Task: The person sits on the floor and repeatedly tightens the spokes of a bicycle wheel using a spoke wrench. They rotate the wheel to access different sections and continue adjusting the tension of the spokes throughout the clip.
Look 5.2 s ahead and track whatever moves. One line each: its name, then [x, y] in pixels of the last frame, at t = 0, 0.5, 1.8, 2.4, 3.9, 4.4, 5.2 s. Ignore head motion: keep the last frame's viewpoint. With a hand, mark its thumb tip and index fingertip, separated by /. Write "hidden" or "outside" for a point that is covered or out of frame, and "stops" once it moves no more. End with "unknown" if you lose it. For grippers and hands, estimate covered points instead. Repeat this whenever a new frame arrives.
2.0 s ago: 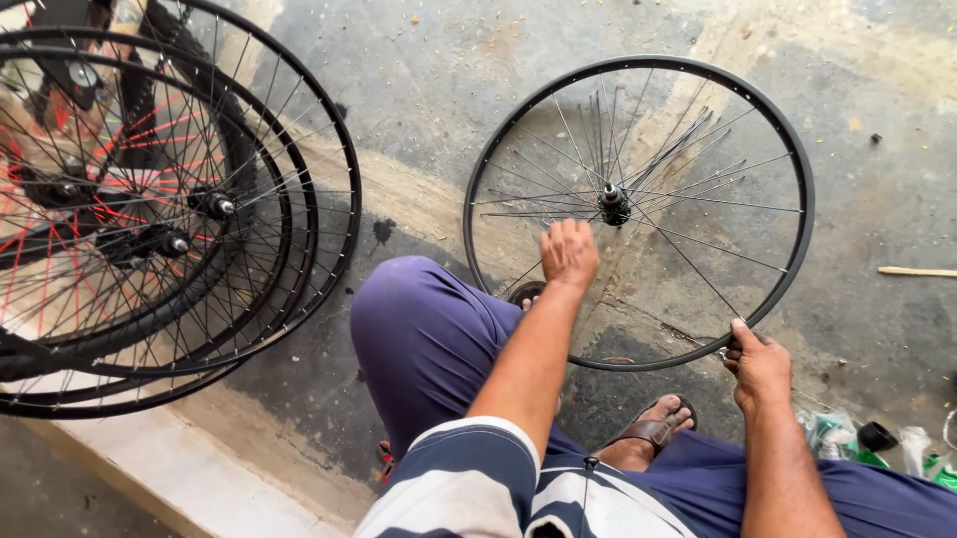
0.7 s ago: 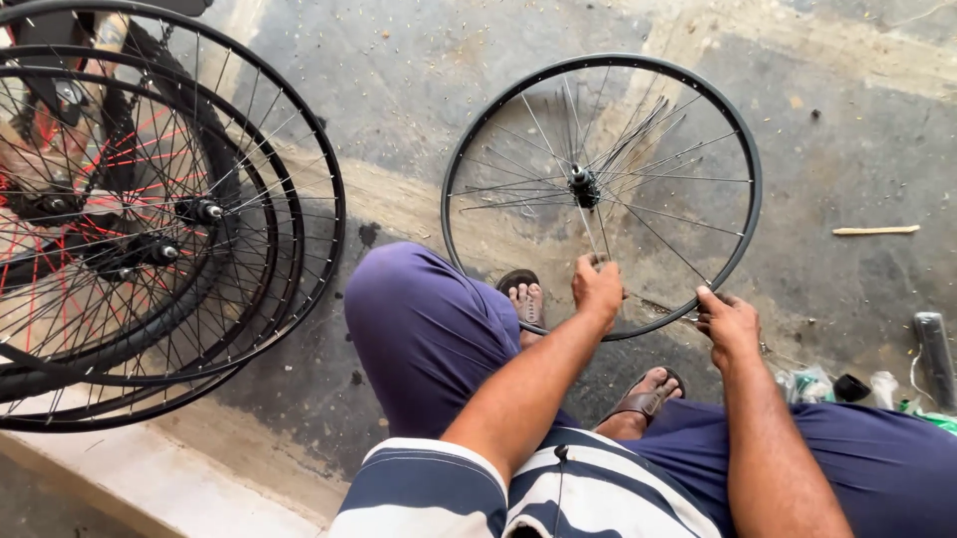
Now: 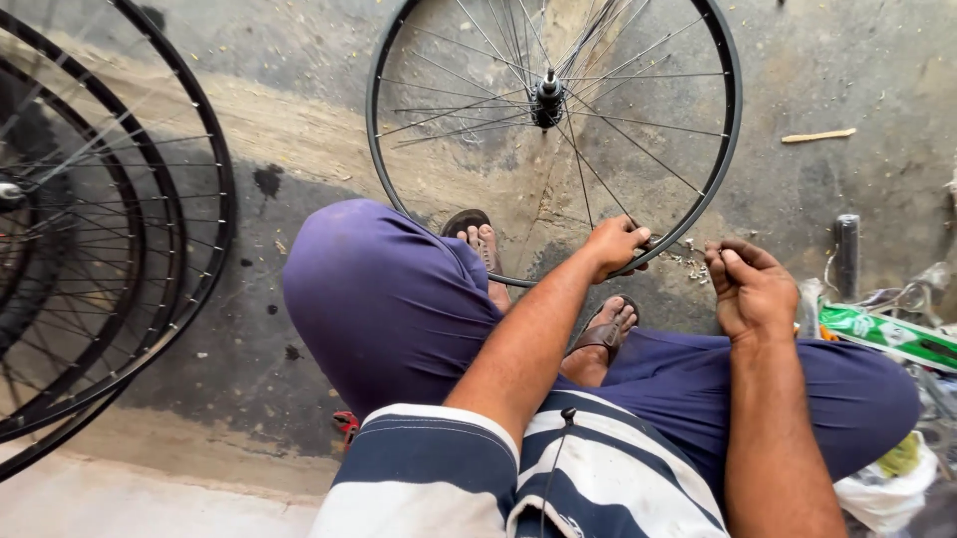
left hand: [650, 230]/[646, 238] [663, 232]/[661, 240] [658, 227]/[656, 236] [648, 222]/[644, 222] [639, 222]/[608, 205] [630, 210]/[598, 207] [677, 217]/[673, 209]
right hand: [730, 252]/[729, 245] [690, 263]/[691, 254] [665, 252]/[670, 243] [659, 250]/[663, 238] [646, 243]/[649, 231] [649, 243]/[649, 232] [681, 217]/[678, 216]

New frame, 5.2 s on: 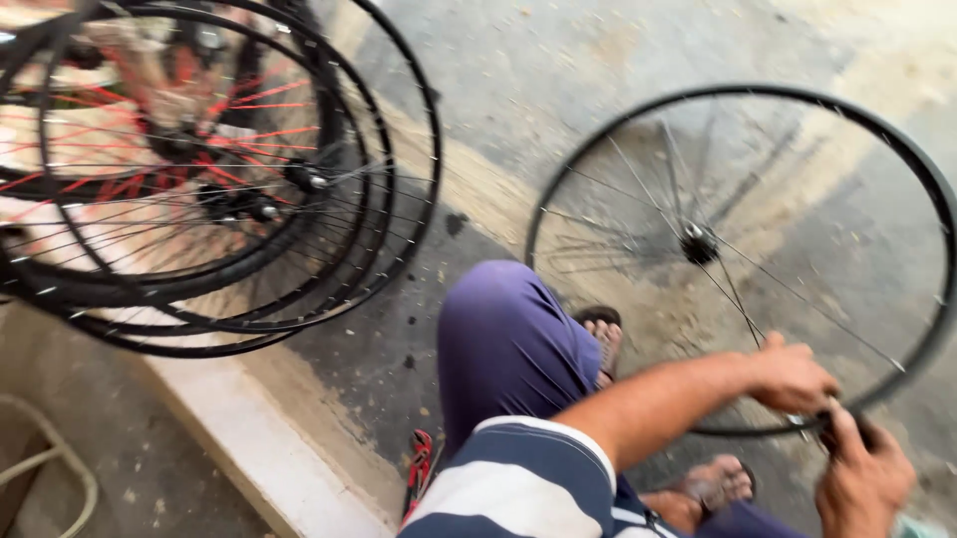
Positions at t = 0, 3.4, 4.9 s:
partly laced black bicycle wheel: [725, 254] [699, 270] [711, 265]
left hand: [834, 413]/[833, 402] [753, 87]/[779, 91] [708, 86]/[731, 71]
right hand: [840, 414]/[838, 412] [781, 427]/[785, 433] unknown

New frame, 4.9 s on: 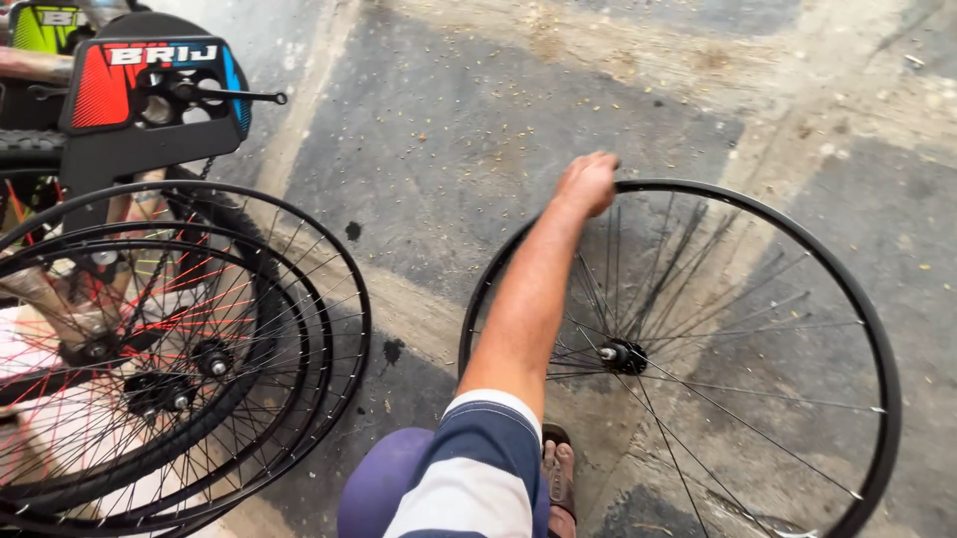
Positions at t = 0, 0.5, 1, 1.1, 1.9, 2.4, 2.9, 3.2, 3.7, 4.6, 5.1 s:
partly laced black bicycle wheel: [655, 368] [656, 370] [647, 370] [633, 366] [644, 365] [654, 359] [653, 359] [646, 362] [643, 366] [650, 361] [659, 362]
left hand: [605, 184]/[625, 165] [593, 191]/[613, 184] [734, 237]/[738, 217] [787, 341]/[809, 334] outside/[796, 526] outside/[817, 518] outside/[820, 513] outside/[813, 514] outside/[814, 525] [733, 535]/[721, 520] outside/[768, 527]

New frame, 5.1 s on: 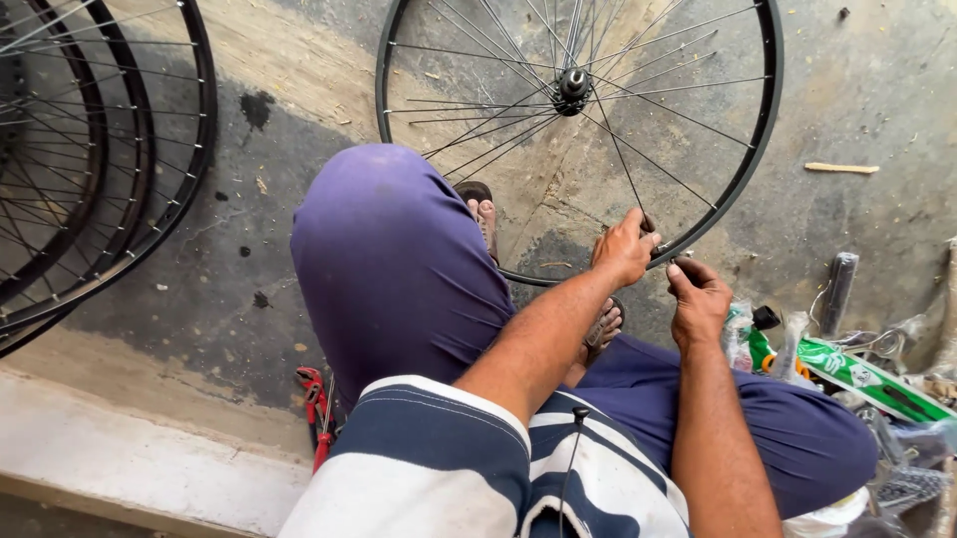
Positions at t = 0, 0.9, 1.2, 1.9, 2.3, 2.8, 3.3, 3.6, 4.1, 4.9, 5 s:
left hand: [658, 234]/[645, 228] [662, 234]/[650, 230] [656, 231]/[646, 226] [656, 231]/[647, 225] [655, 232]/[647, 225] [654, 230]/[645, 225] [655, 229]/[647, 225] [662, 227]/[655, 220] [667, 241]/[680, 225] stops
right hand: [670, 268]/[677, 259] [664, 263]/[672, 254] [656, 261]/[661, 251] [660, 258]/[663, 252] [659, 260]/[662, 251] [659, 258]/[662, 251] [660, 255]/[663, 249] [659, 257]/[664, 249] [657, 255]/[664, 244] stops

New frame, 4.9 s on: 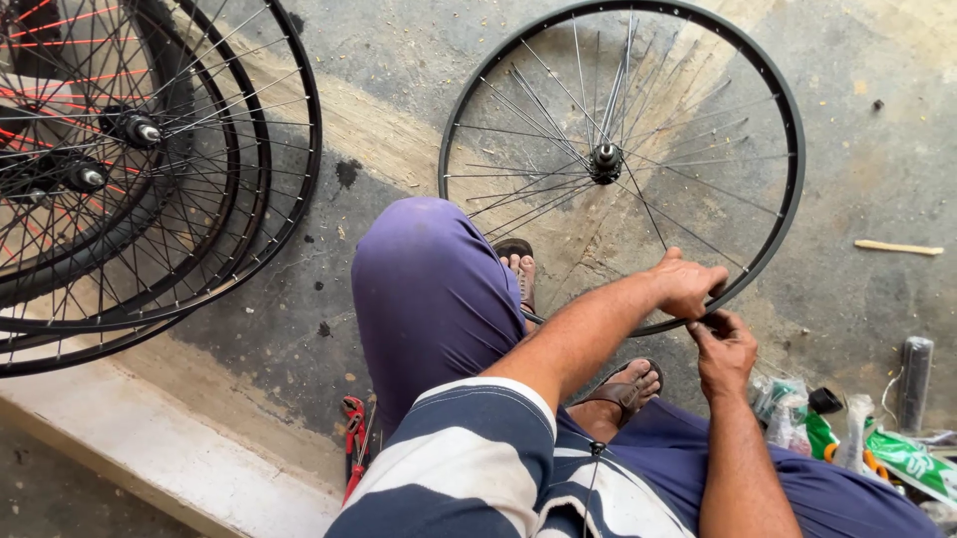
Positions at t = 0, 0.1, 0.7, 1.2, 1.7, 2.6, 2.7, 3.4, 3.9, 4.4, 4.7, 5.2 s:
left hand: [703, 306]/[713, 296] [703, 302]/[713, 297] [700, 308]/[709, 294] [699, 309]/[712, 289] [694, 311]/[710, 294] [617, 217]/[609, 210] [635, 208]/[626, 209] [608, 151]/[593, 140] [622, 143]/[610, 133] [601, 136]/[591, 125] [582, 135]/[572, 127] [549, 171]/[543, 174]
right hand: [692, 323]/[702, 311] [692, 323]/[702, 309] [689, 324]/[701, 310] [690, 330]/[701, 313] [689, 330]/[700, 313] [681, 290]/[677, 308] [685, 291]/[679, 309] [682, 303]/[667, 316] [666, 303]/[665, 324] [666, 291]/[665, 312] [670, 284]/[663, 304] [677, 282]/[674, 302]

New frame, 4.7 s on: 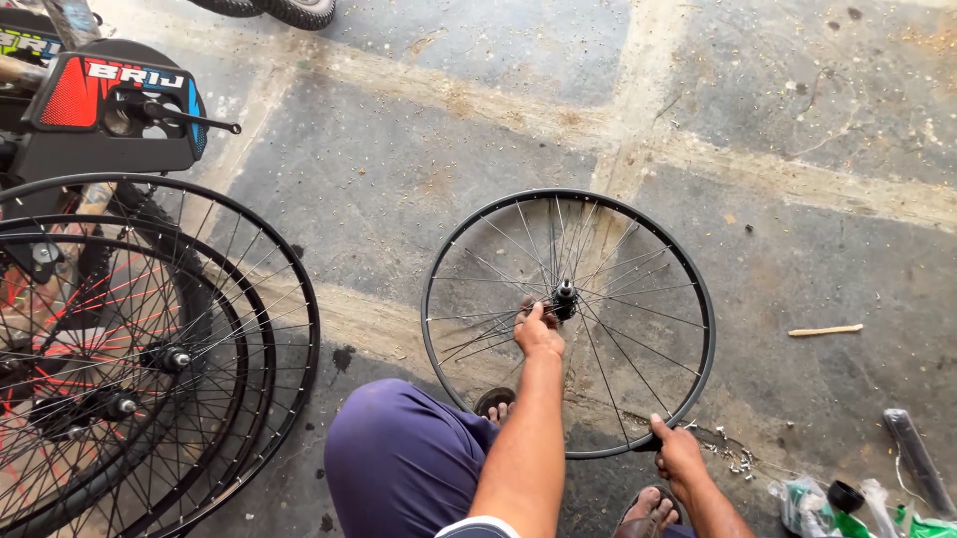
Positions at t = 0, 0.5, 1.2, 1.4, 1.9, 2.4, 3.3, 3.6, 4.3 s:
left hand: [536, 298]/[527, 293] [516, 332]/[512, 335] [570, 366]/[569, 377] [605, 374]/[605, 381] [656, 417]/[641, 417] [677, 427]/[663, 422] [675, 418]/[664, 415] [673, 418]/[658, 406] [663, 416]/[646, 405]
right hand: [653, 413]/[654, 434] [658, 409]/[663, 430] [621, 428]/[639, 441] [619, 436]/[644, 451] [696, 462]/[685, 447] [704, 463]/[703, 455] [691, 444]/[705, 433] [681, 442]/[683, 429] [677, 441]/[678, 432]

